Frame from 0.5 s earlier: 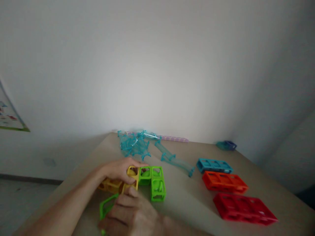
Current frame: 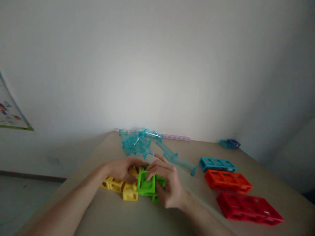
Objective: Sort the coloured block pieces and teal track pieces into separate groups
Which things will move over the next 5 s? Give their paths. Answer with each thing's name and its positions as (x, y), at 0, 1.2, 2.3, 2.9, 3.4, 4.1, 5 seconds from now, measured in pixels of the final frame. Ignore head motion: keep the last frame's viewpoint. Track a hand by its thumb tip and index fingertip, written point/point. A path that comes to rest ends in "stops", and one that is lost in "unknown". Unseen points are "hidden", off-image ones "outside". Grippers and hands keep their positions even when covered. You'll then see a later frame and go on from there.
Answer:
green cube block: (146, 183) (145, 182) (146, 187) (150, 187) (154, 189) (149, 188) (147, 188)
left hand: (138, 186)/(152, 170) (137, 183)/(152, 169) (138, 186)/(152, 170) (136, 185)/(149, 170) (136, 184)/(147, 166) (136, 184)/(149, 163) (137, 184)/(147, 168)
right hand: (154, 185)/(145, 185) (156, 181)/(147, 179) (150, 194)/(149, 188) (149, 202)/(141, 176) (156, 209)/(146, 162) (154, 202)/(147, 168) (149, 205)/(146, 162)

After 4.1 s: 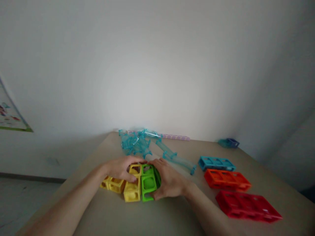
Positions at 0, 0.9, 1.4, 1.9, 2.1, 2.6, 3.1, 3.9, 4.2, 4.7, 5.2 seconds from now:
green cube block cluster: (150, 182) (149, 181) (147, 182) (151, 165) (150, 162) (150, 156) (148, 156) (147, 158) (145, 158) (171, 140) (210, 147)
green cube block: (149, 187) (147, 187) (144, 188) (149, 171) (147, 169) (142, 162) (140, 163) (139, 165) (138, 166) (166, 146) hidden
left hand: (136, 184)/(148, 163) (136, 184)/(147, 167) (135, 182)/(143, 171) (139, 173)/(148, 160) (141, 167)/(148, 144) (145, 157)/(144, 146) (146, 159)/(144, 145) (146, 160)/(147, 147) (146, 161)/(144, 145) (147, 167)/(149, 147) (147, 168)/(152, 157)
right hand: (153, 201)/(146, 167) (149, 204)/(145, 161) (147, 199)/(143, 165) (151, 177)/(154, 147) (147, 174)/(153, 145) (157, 155)/(156, 146) (154, 156)/(155, 146) (152, 157)/(154, 147) (151, 159)/(153, 146) (177, 136)/(178, 132) (206, 135)/(208, 132)

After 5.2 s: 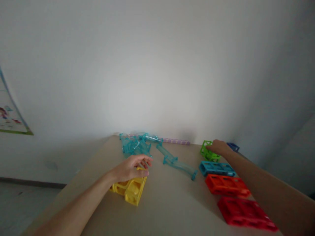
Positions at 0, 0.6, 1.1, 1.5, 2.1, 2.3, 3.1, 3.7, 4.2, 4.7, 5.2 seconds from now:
yellow cube block cluster: (130, 188) (126, 184) (141, 177) (149, 173) (150, 163) (150, 163) (151, 160) (153, 161) (151, 162) (144, 170) (143, 169)
left hand: (149, 174)/(153, 162) (126, 142)/(133, 140) (137, 153)/(143, 159) (144, 174)/(153, 167) (140, 157)/(146, 152) (140, 152)/(144, 158) (142, 151)/(147, 153) (145, 155)/(148, 150) (139, 153)/(144, 149) (141, 157)/(145, 155) (140, 157)/(144, 156)
right hand: (206, 140)/(208, 137) (126, 207)/(133, 168) (151, 190)/(149, 158) (159, 169)/(163, 149) (163, 160)/(159, 157) (165, 158)/(159, 156) (166, 156)/(159, 157) (162, 162)/(161, 153) (150, 180)/(159, 150) (154, 170)/(152, 158) (148, 180)/(152, 166)

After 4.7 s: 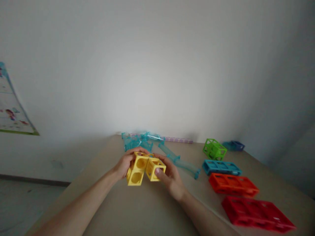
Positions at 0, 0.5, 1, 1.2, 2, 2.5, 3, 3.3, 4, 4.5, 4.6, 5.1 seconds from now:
yellow cube block cluster: (146, 168) (144, 167) (146, 164) (147, 165) (158, 159) (155, 173) (158, 174) (153, 172) (152, 166) (152, 171) stops
left hand: (143, 155)/(147, 154) (142, 155)/(146, 155) (144, 154)/(150, 157) (145, 155)/(152, 159) (150, 161)/(152, 150) (155, 175)/(154, 164) (156, 176)/(154, 167) (152, 171)/(149, 161) (151, 166)/(150, 153) (155, 173)/(153, 155) (155, 173)/(153, 155) (152, 172)/(152, 154)
right hand: (156, 169)/(154, 156) (150, 178)/(154, 165) (155, 166)/(161, 162) (154, 169)/(161, 155) (163, 156)/(162, 155) (155, 174)/(156, 154) (162, 161)/(164, 148) (175, 150)/(173, 148) (161, 162)/(165, 153) (158, 161)/(158, 156) (158, 161)/(159, 156) (170, 152)/(161, 152)

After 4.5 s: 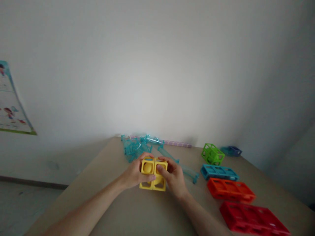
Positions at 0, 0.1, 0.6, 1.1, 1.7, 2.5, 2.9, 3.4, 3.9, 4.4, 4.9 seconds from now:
yellow cube block cluster: (154, 175) (154, 175) (156, 174) (154, 172) (154, 174) (152, 168) (181, 143) (195, 153) stops
wavy translucent teal track piece: (190, 174) (190, 174) (190, 174) (190, 174) (190, 174) (190, 174) (190, 174) (190, 174) (174, 167) (169, 174) (146, 165)
left hand: (156, 177)/(154, 158) (156, 177)/(154, 158) (153, 175)/(153, 157) (155, 172)/(153, 157) (154, 175)/(154, 156) (152, 168)/(150, 152) (150, 163)/(152, 151) (150, 164)/(154, 158) (154, 170)/(149, 178) (159, 170)/(159, 171) (146, 152)/(143, 155)
right hand: (158, 165)/(159, 159) (159, 165)/(160, 160) (171, 156)/(161, 156) (166, 160)/(161, 153) (164, 159)/(158, 164) (157, 166)/(155, 158) (183, 138)/(187, 134) (192, 144)/(197, 144) (175, 172)/(174, 170) (159, 165)/(152, 166) (156, 171)/(148, 165)

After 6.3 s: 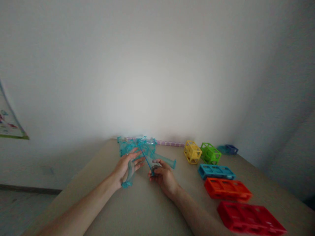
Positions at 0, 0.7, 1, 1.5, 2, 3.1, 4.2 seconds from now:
wavy translucent teal track piece: (130, 170) (133, 169) (135, 168) (136, 170) (140, 173) (136, 175) (132, 175)
curved translucent teal track piece: (150, 158) (155, 160) (152, 165) (153, 164) (149, 168) (155, 161) (156, 159)
left hand: (137, 154)/(138, 147) (139, 153)/(138, 151) (139, 155)/(138, 151) (138, 153)/(138, 152) (142, 157)/(141, 153) (141, 155)/(141, 154) (136, 155)/(142, 156)
right hand: (153, 168)/(154, 163) (155, 164)/(152, 163) (154, 166)/(150, 168) (157, 162)/(152, 171) (153, 164)/(149, 177) (155, 164)/(154, 162) (158, 163)/(153, 158)

